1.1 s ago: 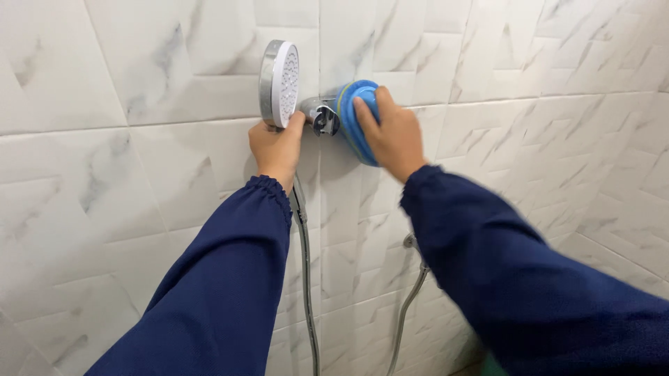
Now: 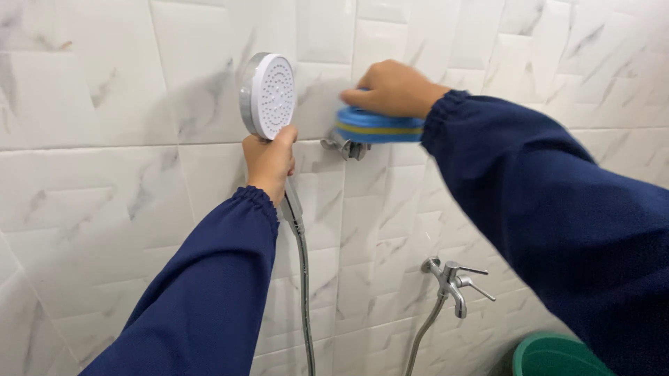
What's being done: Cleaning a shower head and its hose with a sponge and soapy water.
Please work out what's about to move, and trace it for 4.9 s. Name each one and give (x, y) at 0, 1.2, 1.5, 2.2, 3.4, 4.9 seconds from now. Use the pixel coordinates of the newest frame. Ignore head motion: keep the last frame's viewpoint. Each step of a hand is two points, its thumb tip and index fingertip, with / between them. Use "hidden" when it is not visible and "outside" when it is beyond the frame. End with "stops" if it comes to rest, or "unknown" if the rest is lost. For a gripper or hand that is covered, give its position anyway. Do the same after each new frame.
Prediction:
handheld shower head with hose: (270, 99) (285, 111) (292, 113) (295, 130) (272, 149) (268, 147)
blue and yellow sponge: (378, 124) (390, 136) (373, 136) (376, 176) (367, 182) (370, 134)
left hand: (293, 131)/(290, 141) (306, 144)/(301, 151) (313, 145)/(307, 156) (314, 160)/(311, 168) (294, 178)/(289, 185) (291, 177)/(286, 182)
right hand: (343, 98)/(363, 103) (356, 110)/(380, 117) (340, 96)/(372, 124) (371, 141)/(361, 163) (373, 174)/(362, 166) (339, 106)/(371, 92)

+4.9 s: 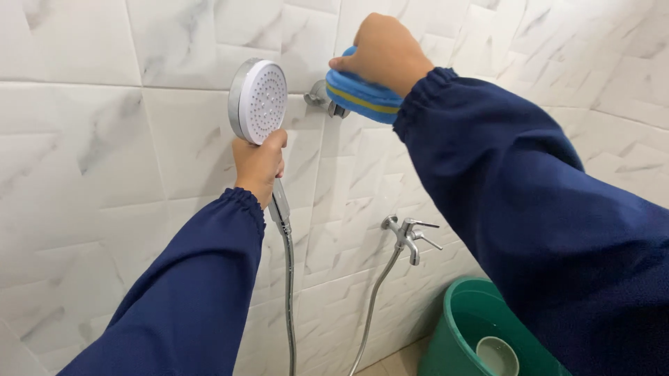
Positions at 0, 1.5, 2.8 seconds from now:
handheld shower head with hose: (260, 103) (259, 78) (276, 70)
blue and yellow sponge: (364, 96) (383, 106) (382, 85)
left hand: (284, 138)/(279, 143) (288, 116)/(283, 123) (301, 107)/(293, 114)
right hand: (334, 63)/(367, 51) (363, 67)/(379, 86) (348, 59)/(372, 60)

